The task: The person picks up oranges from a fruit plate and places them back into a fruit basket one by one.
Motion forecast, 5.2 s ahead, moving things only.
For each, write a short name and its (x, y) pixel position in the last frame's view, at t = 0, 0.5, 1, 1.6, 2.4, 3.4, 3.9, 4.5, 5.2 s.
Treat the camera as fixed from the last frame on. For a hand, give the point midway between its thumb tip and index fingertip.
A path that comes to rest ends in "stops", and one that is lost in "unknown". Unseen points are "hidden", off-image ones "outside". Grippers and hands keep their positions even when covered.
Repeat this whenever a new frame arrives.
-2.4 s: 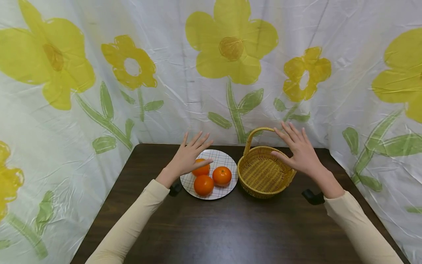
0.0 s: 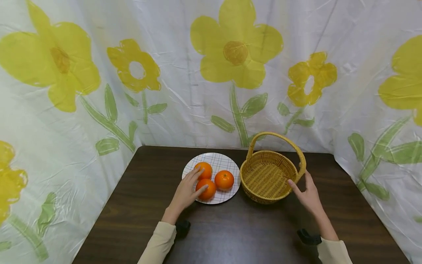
orange: (206, 189) (206, 189) (206, 189) (206, 189) (207, 189) (213, 185) (217, 180) (224, 176) (234, 174)
left hand: (203, 178) (203, 182) (205, 185) (206, 187) (207, 188) (213, 183) (217, 179) (225, 174) (236, 173)
right hand: (293, 173) (289, 178) (286, 181) (288, 181) unknown

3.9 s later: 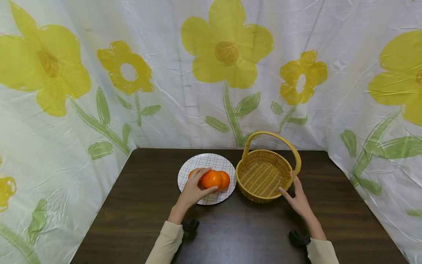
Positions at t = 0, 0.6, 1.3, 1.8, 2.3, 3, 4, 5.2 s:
orange: (212, 181) (219, 177) (229, 174) (237, 172) (242, 172) (247, 172) (252, 171) (253, 170)
left hand: (212, 179) (220, 175) (231, 173) (238, 170) (243, 170) (249, 170) (254, 169) (255, 169)

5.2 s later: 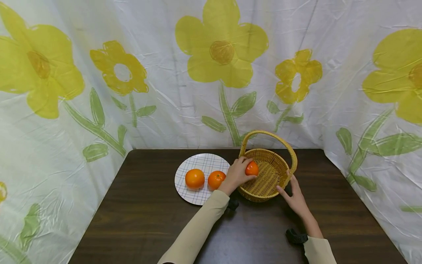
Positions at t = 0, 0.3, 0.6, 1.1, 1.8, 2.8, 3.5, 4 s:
left hand: (252, 168) (252, 168) (253, 168) (253, 168) (249, 169) (238, 174) (230, 176) (226, 178)

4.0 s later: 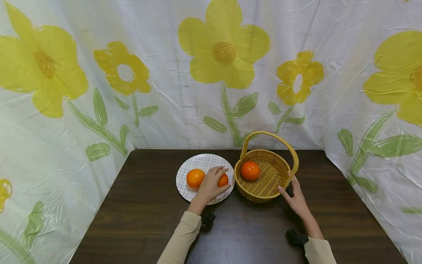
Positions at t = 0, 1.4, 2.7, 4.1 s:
orange: (220, 180) (220, 181) (225, 172) (241, 171)
left hand: (227, 178) (222, 180) (228, 171) (243, 170)

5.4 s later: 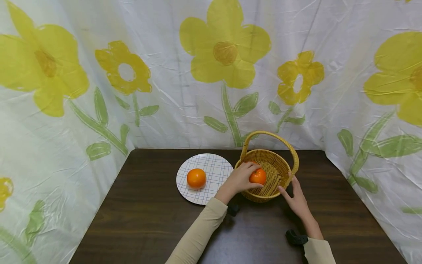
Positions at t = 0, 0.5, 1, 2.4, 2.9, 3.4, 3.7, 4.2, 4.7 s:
orange: (257, 177) (261, 180) (263, 182) (267, 185) stops
left hand: (260, 177) (264, 179) (266, 181) (270, 185) (272, 183) (274, 181) (274, 181) (273, 180) (270, 182)

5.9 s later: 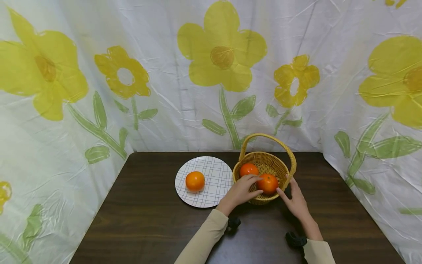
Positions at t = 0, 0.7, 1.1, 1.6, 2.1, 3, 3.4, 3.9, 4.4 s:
left hand: (260, 186) (253, 186) (248, 184) (241, 183) (231, 182) (216, 177) (211, 176) (205, 175) (201, 175)

